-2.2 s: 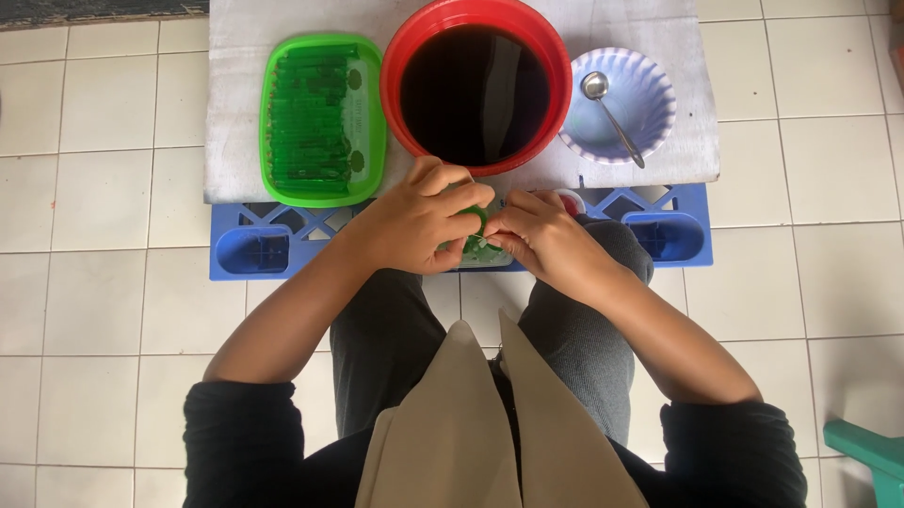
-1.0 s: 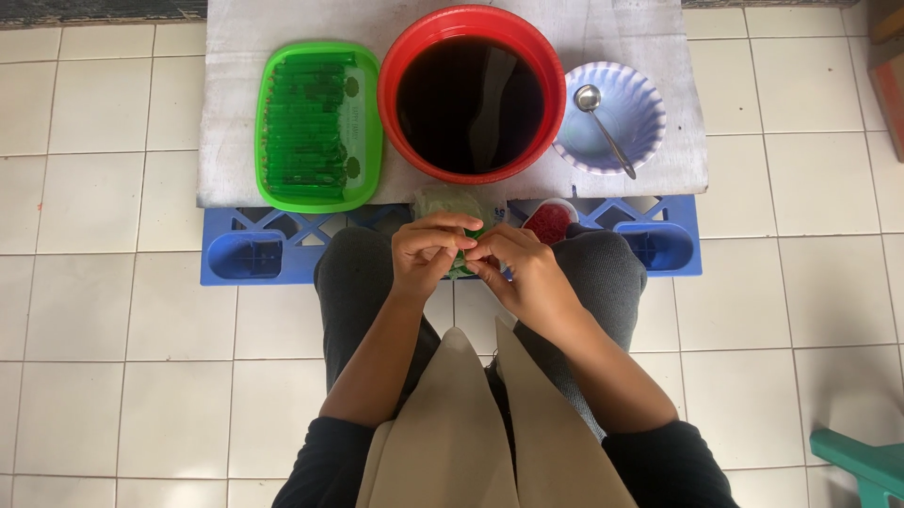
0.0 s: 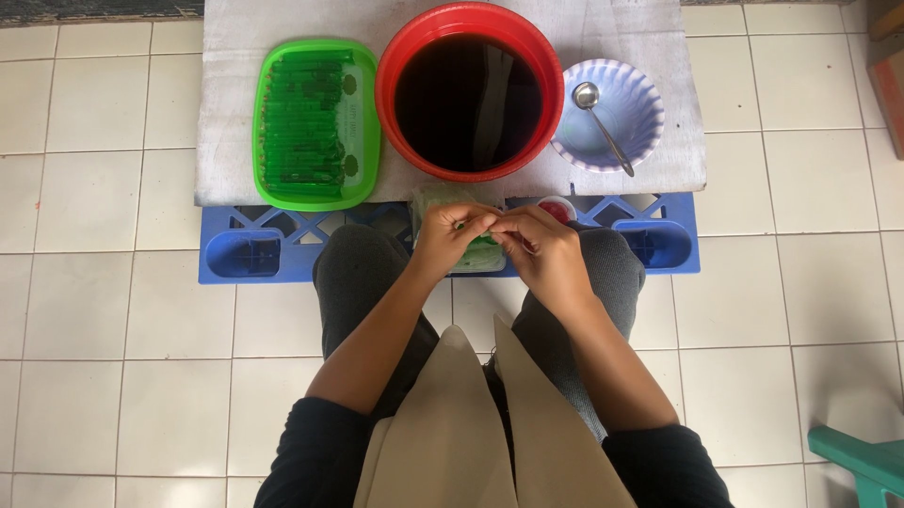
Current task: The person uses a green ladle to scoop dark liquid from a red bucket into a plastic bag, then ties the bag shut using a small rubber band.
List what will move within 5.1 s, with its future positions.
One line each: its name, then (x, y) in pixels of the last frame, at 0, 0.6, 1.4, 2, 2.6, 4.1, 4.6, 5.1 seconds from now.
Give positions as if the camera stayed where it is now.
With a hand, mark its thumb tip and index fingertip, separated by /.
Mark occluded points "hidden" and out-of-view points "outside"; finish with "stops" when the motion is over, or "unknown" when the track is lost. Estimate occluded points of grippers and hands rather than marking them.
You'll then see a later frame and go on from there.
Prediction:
filled green plastic tube bag: (483, 241) (466, 239) (445, 252) (462, 267) (460, 263) (465, 250) (460, 220) (360, 178)
left hand: (497, 216)/(502, 218) (495, 261)/(497, 247) (470, 269)/(465, 265) (457, 235)/(467, 240) (472, 249)/(472, 246) (485, 252)/(471, 232) (477, 216)/(468, 189) (300, 159)/(298, 154)
right hand: (495, 229)/(495, 229) (486, 248)/(499, 243) (460, 253)/(461, 258) (481, 242)/(472, 243) (484, 242)/(483, 213) (482, 237)/(475, 224) (473, 201)/(484, 186) (386, 195)/(378, 176)

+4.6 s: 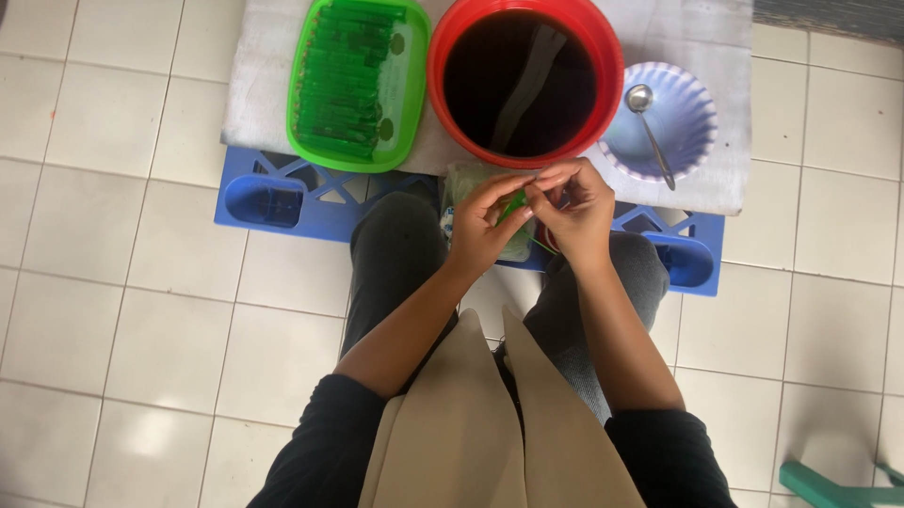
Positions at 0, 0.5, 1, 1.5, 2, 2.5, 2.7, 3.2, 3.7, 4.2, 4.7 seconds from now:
filled green plastic tube bag: (513, 206) (400, 139) (356, 163) (353, 159) (346, 150) (332, 152) stops
left hand: (531, 205)/(529, 175) (345, 112)/(342, 107) (352, 170)/(338, 171) (368, 173)/(351, 155) (366, 178)/(354, 157) (401, 131)/(380, 92) (465, 142)/(456, 89) (481, 210)/(482, 177) (453, 223)/(450, 203) (460, 219)/(455, 196) (478, 220)/(470, 193)
right hand: (527, 188)/(543, 175) (430, 166)/(424, 144) (375, 166)/(373, 157) (379, 161)/(369, 157) (394, 176)/(375, 161) (475, 185)/(457, 153) (535, 187)/(530, 154) (565, 249)/(561, 229) (505, 258)/(501, 233) (505, 265)/(501, 236) (496, 263)/(495, 240)

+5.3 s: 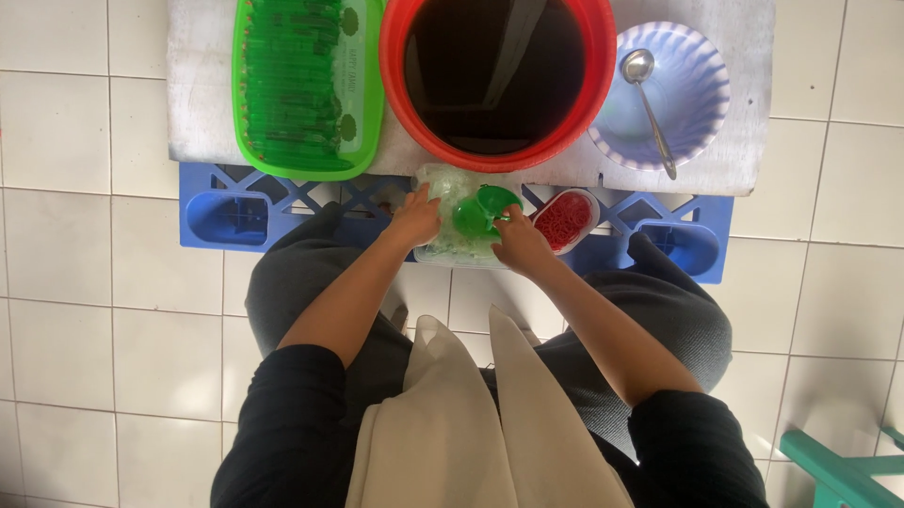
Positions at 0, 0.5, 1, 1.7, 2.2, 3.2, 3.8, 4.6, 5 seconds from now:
green funnel: (497, 203) (490, 211) (491, 210) (514, 147) (503, 147) (498, 151) (479, 169) (460, 144) (457, 136)
clear narrow plastic bag: hidden (436, 204) (458, 205) (470, 182) (469, 186) (473, 189) hidden hidden hidden
left hand: (439, 216)/(436, 201) (432, 211)/(432, 207) (463, 206)/(464, 191) (472, 187)/(463, 175) (474, 189)/(464, 175) (478, 193)/(474, 179) (475, 195)/(472, 176) (460, 161)/(455, 159) (460, 162)/(455, 154)
right hand: (494, 247)/(496, 227) (492, 259)/(492, 241) (492, 257)/(494, 240) (539, 173)/(534, 171) (529, 174)/(524, 172) (518, 181)/(513, 178) (500, 201)/(499, 202) (511, 267)/(507, 256) (522, 239)/(514, 237)

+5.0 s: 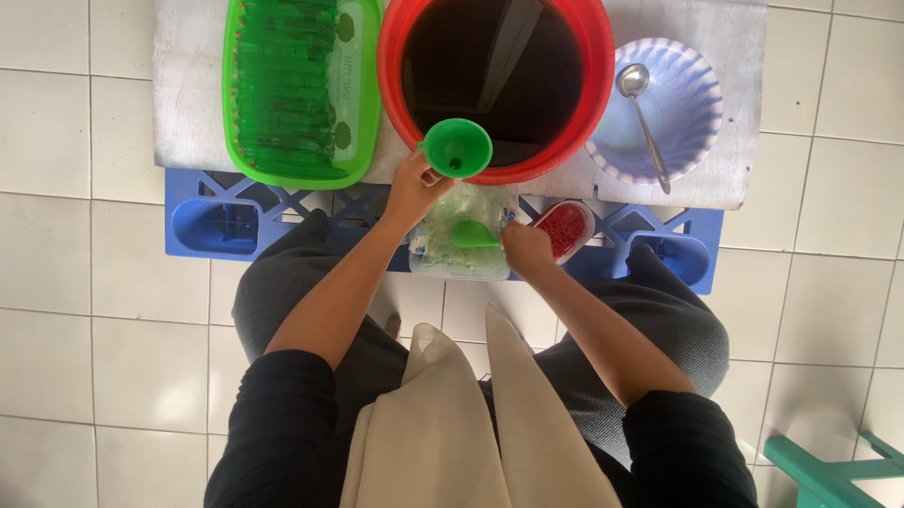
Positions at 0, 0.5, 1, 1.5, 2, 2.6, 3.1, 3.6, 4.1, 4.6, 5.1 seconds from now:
green funnel: (456, 148) (455, 146) (458, 143) (461, 149) (469, 160) (468, 157) (460, 156) (460, 162) (476, 170) (475, 163) (466, 159)
green plastic ladle: (476, 236) (542, 164) (512, 154) (505, 135) (504, 126) (528, 121) (512, 152) (502, 122) (497, 137) (528, 129) (513, 151)
left hand: (459, 174)/(454, 166) (460, 175)/(455, 164) (463, 174)/(458, 160) (465, 179)/(459, 163) (469, 185)/(462, 171) (468, 184)/(462, 172) (460, 179)/(457, 172) (456, 182)/(454, 176) (469, 192)/(468, 180) (468, 190)/(466, 180) (463, 181)/(458, 178)
right hand: (517, 249)/(510, 247) (579, 188)/(570, 175) (555, 172)/(548, 166) (546, 165)/(542, 157) (565, 158)/(556, 148) (573, 160)/(569, 146) (560, 168)/(548, 164) (557, 153)/(549, 146) (578, 153)/(560, 156) (595, 156)/(579, 148) (559, 167)/(545, 160)

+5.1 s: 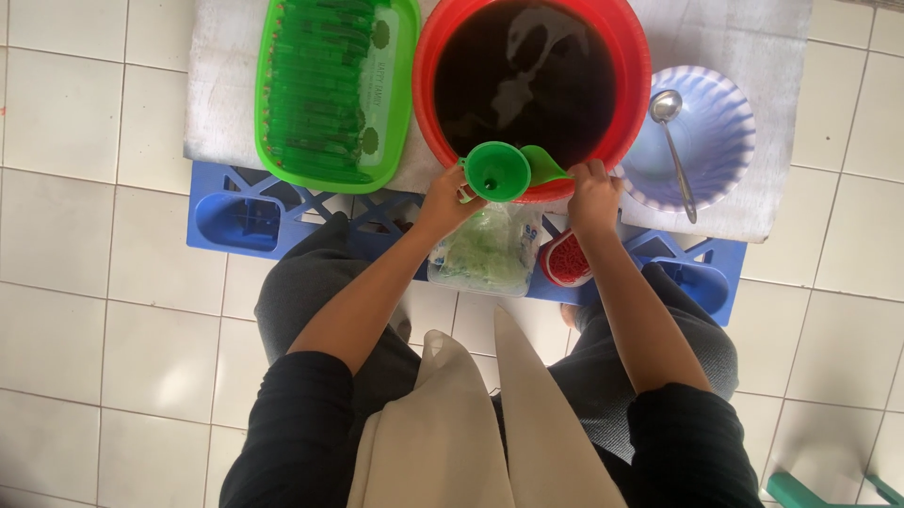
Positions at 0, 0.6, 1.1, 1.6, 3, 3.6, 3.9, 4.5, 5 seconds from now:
green funnel: (496, 172) (496, 171) (512, 182) (509, 173) (509, 184) (508, 179) stops
green plastic ladle: (542, 167) (545, 125) (539, 154) (561, 135) (547, 126) (546, 145) (550, 159) (527, 147) (535, 132)
right hand: (586, 185)/(571, 176) (599, 165)/(589, 154) (614, 183)/(594, 177) (609, 180)/(605, 171) (611, 168)/(602, 159) (614, 170)/(605, 169) (602, 183)/(594, 179) (569, 179)/(564, 171) (601, 174)/(591, 163)

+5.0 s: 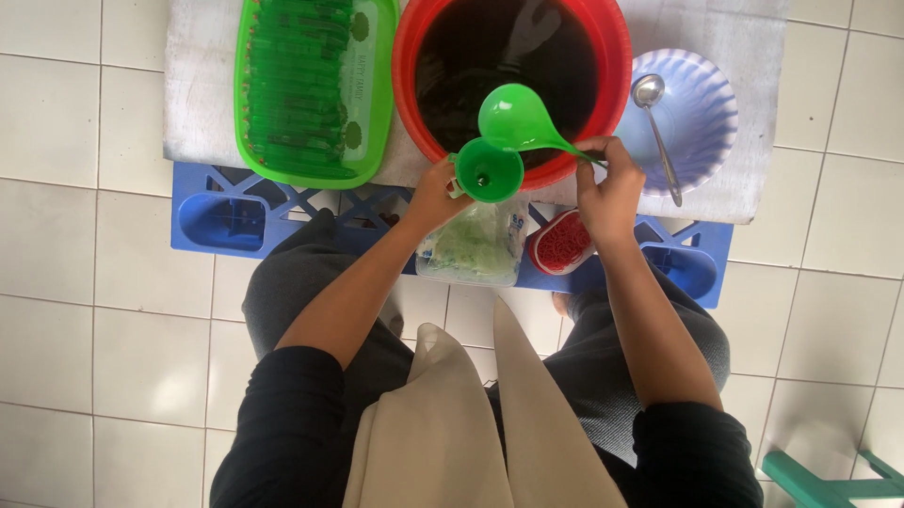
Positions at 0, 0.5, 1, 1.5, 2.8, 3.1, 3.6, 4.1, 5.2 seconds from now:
green plastic ladle: (520, 120) (544, 116) (532, 153) (518, 122) (537, 153) (534, 155) (530, 107) (522, 147) (522, 135)
right hand: (588, 160)/(577, 150) (597, 160)/(595, 151) (571, 178)/(564, 168) (567, 154)/(559, 146) (582, 177)/(575, 171) (578, 179)/(566, 171) (578, 151)/(567, 138) (599, 179)/(582, 165) (571, 168)/(564, 162)

